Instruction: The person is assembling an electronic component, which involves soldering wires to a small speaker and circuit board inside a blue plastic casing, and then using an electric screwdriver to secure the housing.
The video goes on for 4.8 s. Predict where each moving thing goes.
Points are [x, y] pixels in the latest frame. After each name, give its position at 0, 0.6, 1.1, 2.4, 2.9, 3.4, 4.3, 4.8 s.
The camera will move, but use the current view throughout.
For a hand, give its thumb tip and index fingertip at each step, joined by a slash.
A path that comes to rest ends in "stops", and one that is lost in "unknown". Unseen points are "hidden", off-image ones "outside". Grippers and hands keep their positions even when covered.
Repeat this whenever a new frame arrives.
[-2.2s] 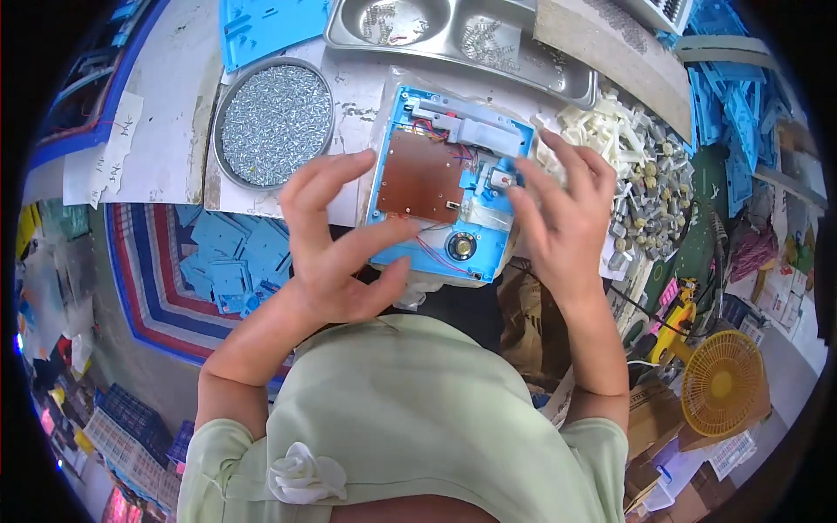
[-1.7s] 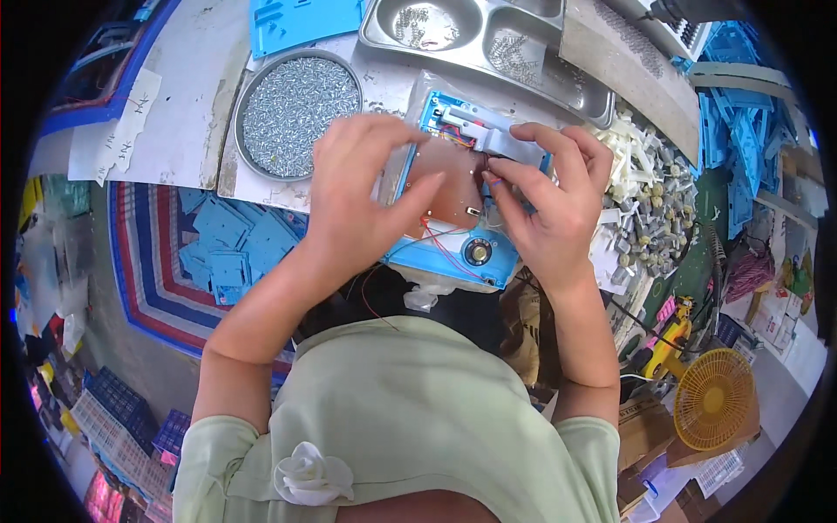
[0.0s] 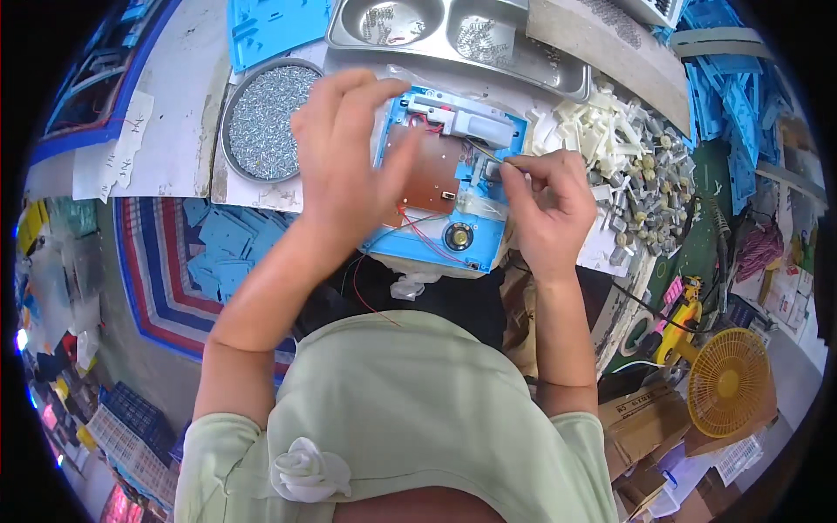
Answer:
black-handled soldering iron: [723, 242] [723, 242] [723, 255] [587, 243] [589, 252] [603, 251] [603, 231] [602, 230]
left hand: [412, 133]/[421, 121] [479, 171]/[485, 160] [475, 179]/[481, 170] [473, 184]/[483, 171] [476, 183]/[484, 170] [475, 179]/[487, 170] [475, 171]/[489, 166] [473, 171]/[487, 165]
right hand: [502, 170]/[508, 164] [506, 184]/[517, 181] [731, 280]/[725, 274] [548, 272]/[567, 256] [545, 280]/[568, 266] [553, 278]/[576, 264] [543, 266]/[563, 249] [542, 262]/[562, 248]

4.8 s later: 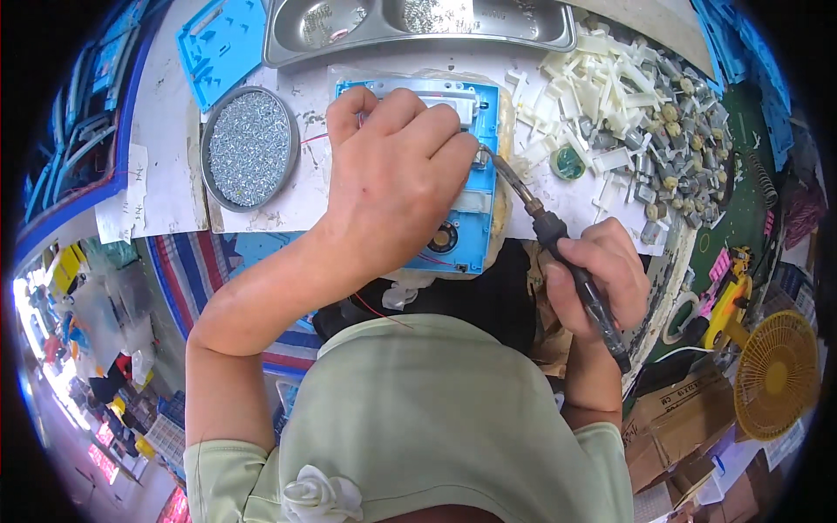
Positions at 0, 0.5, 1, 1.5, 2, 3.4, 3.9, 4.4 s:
black-handled soldering iron: [557, 241] [552, 237] [568, 247] [596, 239] [504, 106] [520, 226] [511, 218] [522, 218]
left hand: [451, 158]/[461, 149] [452, 158]/[462, 148] [452, 157]/[463, 148] [351, 145]/[359, 121] [423, 141]/[424, 138] [410, 139]/[400, 132] [410, 137]/[405, 140] [413, 135]/[400, 135]
right hand: [545, 257]/[565, 239] [540, 254]/[560, 237] [558, 262]/[578, 244] [584, 255]/[610, 238] [470, 163]/[496, 79] [504, 234]/[522, 211] [500, 221]/[493, 210] [509, 230]/[510, 214]

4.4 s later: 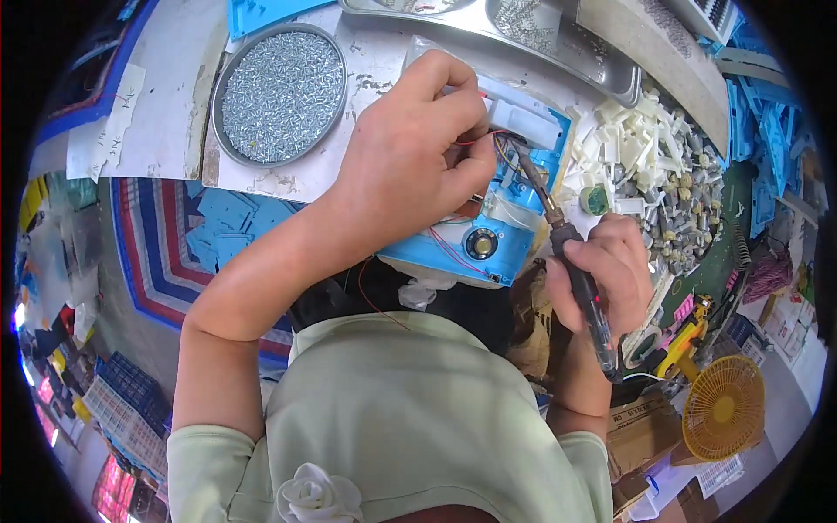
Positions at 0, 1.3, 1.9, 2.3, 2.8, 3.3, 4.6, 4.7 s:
black-handled soldering iron: [569, 246] [581, 229] [580, 244] [581, 247] [578, 243] [618, 277] hidden hidden
left hand: [484, 138]/[474, 134] [482, 139]/[481, 132] [483, 140]/[478, 133] [486, 140]/[484, 130] [488, 141]/[488, 129] [494, 222]/[524, 209] [451, 226]/[479, 213] [451, 225]/[478, 213]
right hand: [547, 252]/[569, 242] [554, 239]/[585, 211] [558, 257]/[593, 233] [560, 258]/[596, 236] [556, 253]/[592, 230] [594, 285]/[631, 266] unknown

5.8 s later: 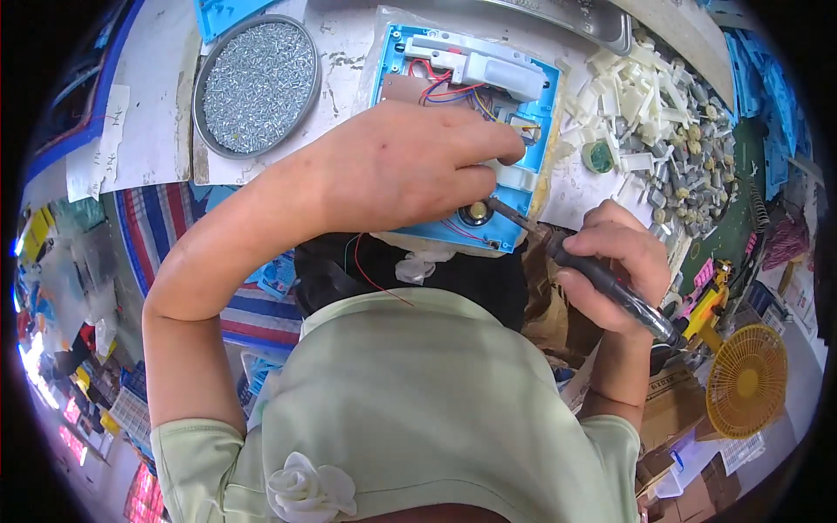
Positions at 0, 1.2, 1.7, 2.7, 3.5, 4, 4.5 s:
black-handled soldering iron: [575, 259] [615, 267] [589, 259] [612, 278] [757, 235] [769, 235] [769, 235]
left hand: [442, 202]/[465, 181] [455, 182]/[481, 169] [448, 189]/[468, 178] [447, 190]/[466, 178] [433, 180]/[458, 169] [448, 158]/[474, 145] [477, 146]/[507, 132]
right hand: [556, 269]/[571, 241] [597, 280]/[615, 244] [574, 276]/[587, 239] [599, 293]/[618, 255] [760, 245]/[758, 242] [541, 139]/[561, 144] [530, 129]/[558, 136]

